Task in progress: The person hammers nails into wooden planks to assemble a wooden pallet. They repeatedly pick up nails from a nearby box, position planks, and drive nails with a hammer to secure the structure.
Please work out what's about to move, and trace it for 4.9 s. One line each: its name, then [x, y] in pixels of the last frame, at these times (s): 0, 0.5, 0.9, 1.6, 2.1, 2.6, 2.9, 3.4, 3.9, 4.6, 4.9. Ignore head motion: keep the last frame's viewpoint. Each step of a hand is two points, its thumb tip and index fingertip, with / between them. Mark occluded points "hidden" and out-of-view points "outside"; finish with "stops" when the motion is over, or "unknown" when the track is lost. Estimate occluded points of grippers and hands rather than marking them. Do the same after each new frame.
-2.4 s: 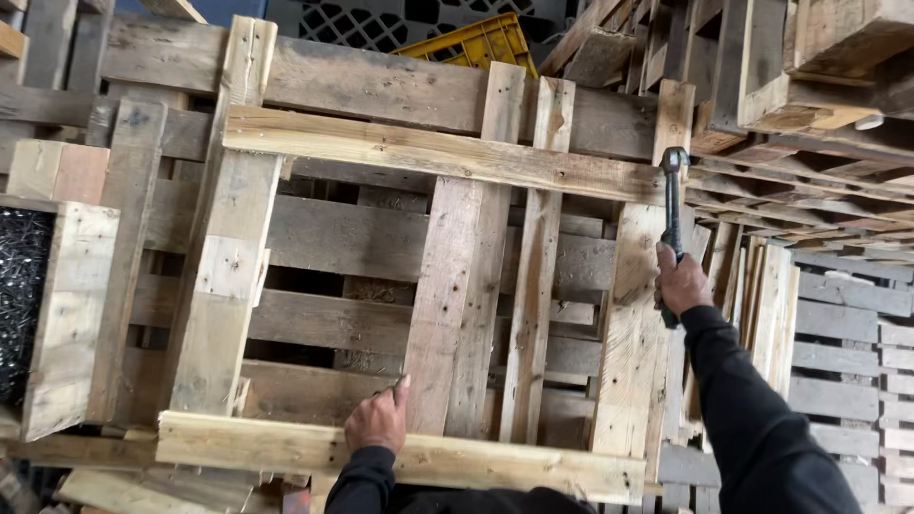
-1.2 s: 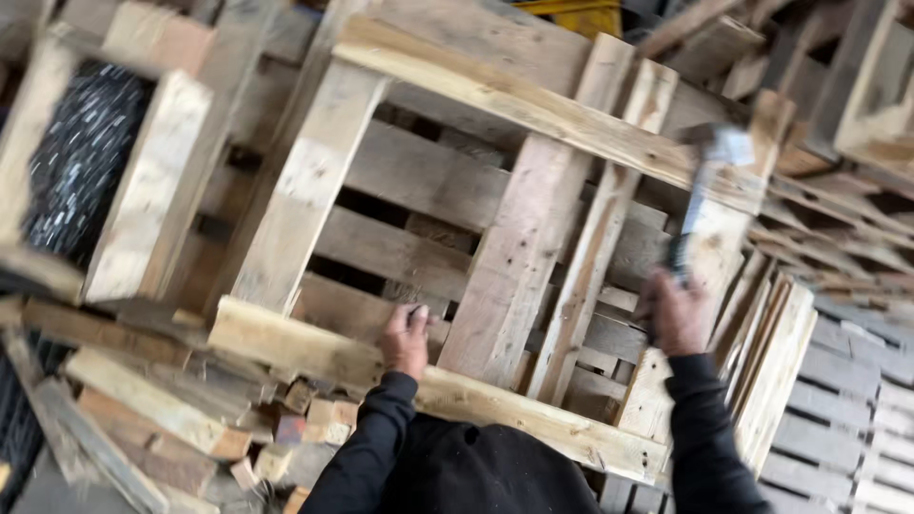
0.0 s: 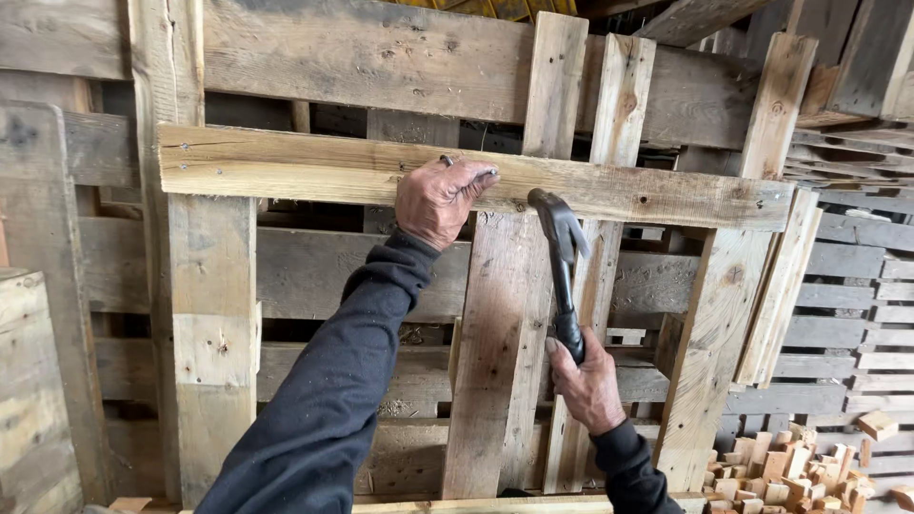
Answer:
claw hammer: [561, 271] [562, 249] outside outside [782, 317] [693, 271] [601, 227] [596, 269] [601, 268] [759, 345] outside
handful of nails: [478, 174] [489, 169] [438, 96] [422, 103] [415, 103] [417, 107] [422, 107] [484, 140] [513, 160] [439, 97] [444, 98]
left hand: [494, 179]/[489, 169] [500, 174]/[496, 163] [446, 89]/[442, 66] [425, 92]/[431, 95] [419, 92]/[420, 95] [430, 95]/[429, 108] [448, 95]/[445, 107] [507, 154]/[503, 143] [531, 161]/[529, 148] [452, 88]/[444, 88] [455, 86]/[443, 89]
right hand: [547, 342]/[556, 351] [549, 332]/[560, 336] outside [884, 331]/[803, 286] outside [612, 322]/[603, 313] [599, 310]/[584, 313] [584, 340]/[574, 339] [587, 335]/[576, 336] [697, 304]/[655, 300] outside

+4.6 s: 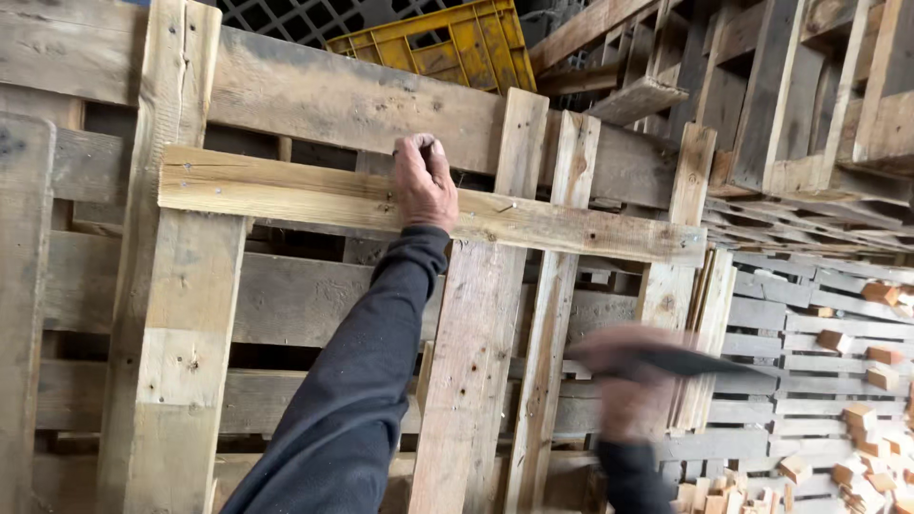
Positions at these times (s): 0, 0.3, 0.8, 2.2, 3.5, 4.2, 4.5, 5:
claw hammer: [685, 363] [862, 398] [883, 401] [565, 281] [429, 382] [709, 362] [671, 338] [753, 353]
left hand: [438, 145]/[432, 145] [441, 144]/[430, 145] [432, 141]/[425, 146] [334, 148]/[353, 158] unknown
right hand: [638, 329]/[606, 328] [869, 409]/[801, 370] outside/[827, 354] [545, 331]/[535, 344] [426, 450]/[433, 444] [672, 394]/[662, 396] [655, 387]/[647, 384] [748, 410]/[716, 402]

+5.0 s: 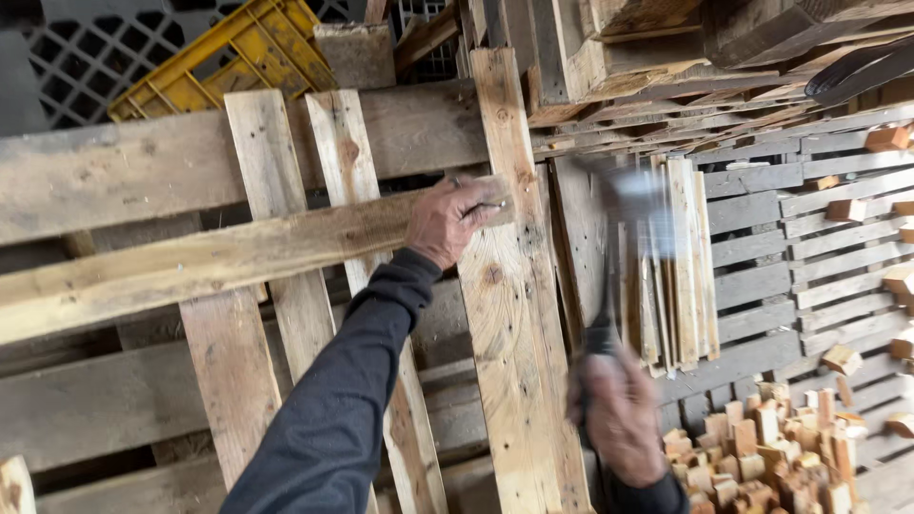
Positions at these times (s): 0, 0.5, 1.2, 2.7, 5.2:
claw hammer: [608, 286] [625, 265] [821, 361] [795, 315] [208, 504]
left hand: [491, 206]/[493, 193] [411, 159]/[413, 161] [444, 168]/[441, 166] [425, 158]/[416, 149] [237, 511]/[244, 512]
right hand: [608, 363]/[584, 359] [629, 350]/[607, 354] [706, 402]/[672, 338] [623, 362]/[589, 339] outside

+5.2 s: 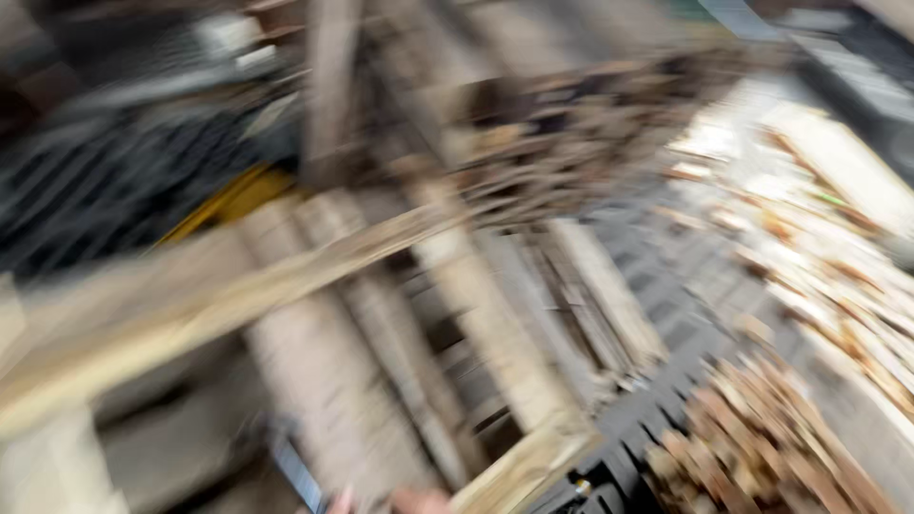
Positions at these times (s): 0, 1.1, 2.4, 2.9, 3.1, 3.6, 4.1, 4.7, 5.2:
claw hammer: [296, 468] outside hidden hidden hidden hidden outside outside hidden
wooden pallet frame: [336, 400] [328, 399] [287, 432] [236, 447] [212, 444] [214, 456] [276, 423] [299, 320] [250, 431]
left hand: [317, 479]/[318, 493] outside outside outside outside outside [350, 509]/[330, 513] [332, 482]/[287, 497] outside
right hand: [394, 491]/[389, 468] outside [474, 484]/[485, 486] [468, 500]/[479, 503] [461, 506]/[475, 510] [471, 496]/[483, 489] [478, 468]/[475, 455] [456, 427]/[454, 419] [482, 477]/[490, 475]

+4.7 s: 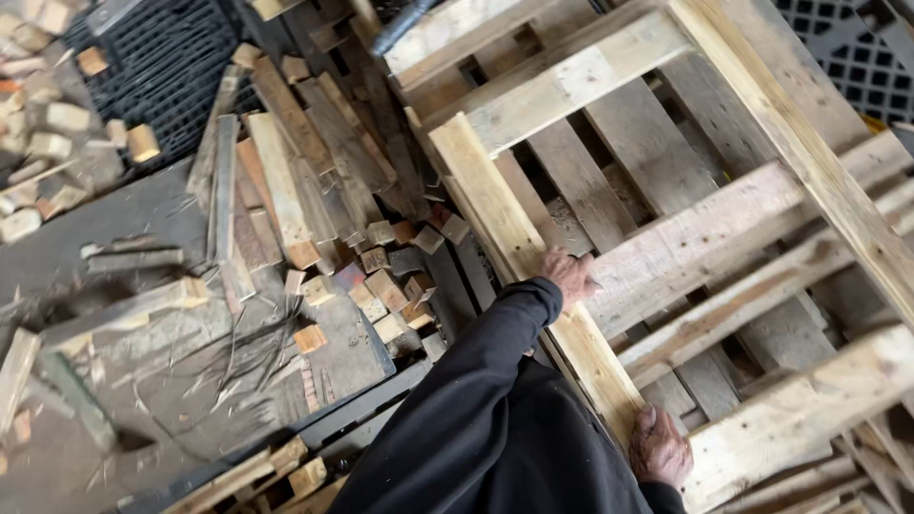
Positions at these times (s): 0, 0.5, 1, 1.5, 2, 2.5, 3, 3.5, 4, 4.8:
wooden pallet frame: [693, 243] [669, 269] [693, 250] stops
grey weathered plank: hidden hidden hidden hidden outside outside outside outside outside [720, 275]
left hand: [606, 286]/[589, 250] [563, 328]/[579, 289] [664, 510]/[671, 495] outside outside outside outside outside [585, 493]/[568, 452] [737, 399]/[710, 344]
right hand: [645, 411]/[647, 410] [613, 439]/[615, 449] [643, 502]/[661, 498] outside outside outside outside outside outside [742, 358]/[793, 323]

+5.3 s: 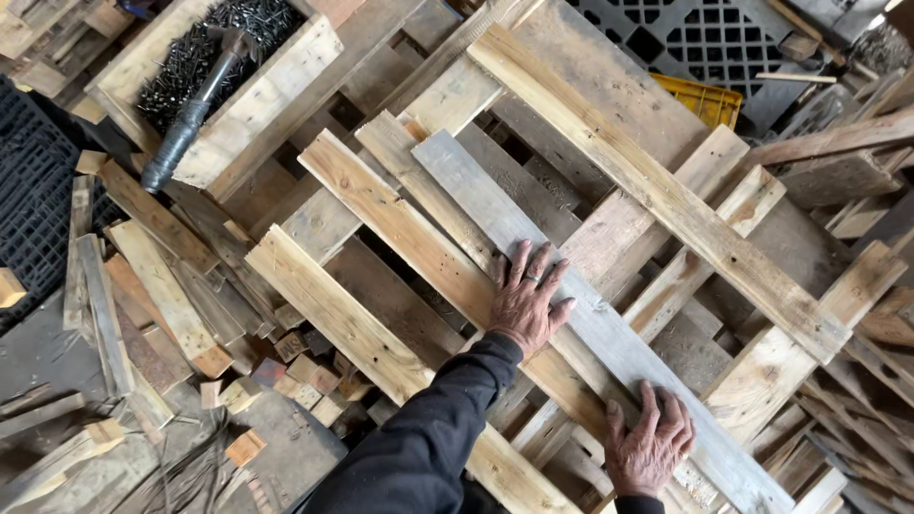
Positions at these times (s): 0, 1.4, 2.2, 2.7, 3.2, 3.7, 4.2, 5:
grey weathered plank: [600, 326] [580, 236] [590, 247] [593, 252] [573, 257] [579, 265] [591, 251] [591, 251]
grey-tan plank: [528, 293] [491, 298] [500, 298] [500, 328] [500, 328] [500, 328] [500, 328] [457, 392]
pale orange plank: [471, 293] [471, 293] [471, 293] [471, 293] [471, 293] [471, 293] [471, 293] [427, 416]
orange-brown plank: hidden [490, 239] [490, 239] [490, 239] [490, 239] [490, 239] [490, 239] [482, 367]
left hand: [570, 300]/[564, 257] [546, 318]/[525, 268] [552, 322]/[544, 285] [549, 264]/[566, 224] [575, 322]/[610, 269] [595, 331]/[631, 293] [540, 323]/[556, 288] [434, 379]/[460, 321]
right hand: [608, 404]/[644, 382] [624, 306]/[641, 292] [643, 353]/[672, 313] [660, 304]/[666, 287] [748, 458]/[748, 461] [737, 445]/[735, 442] [752, 490]/[741, 486] [547, 467]/[571, 453]

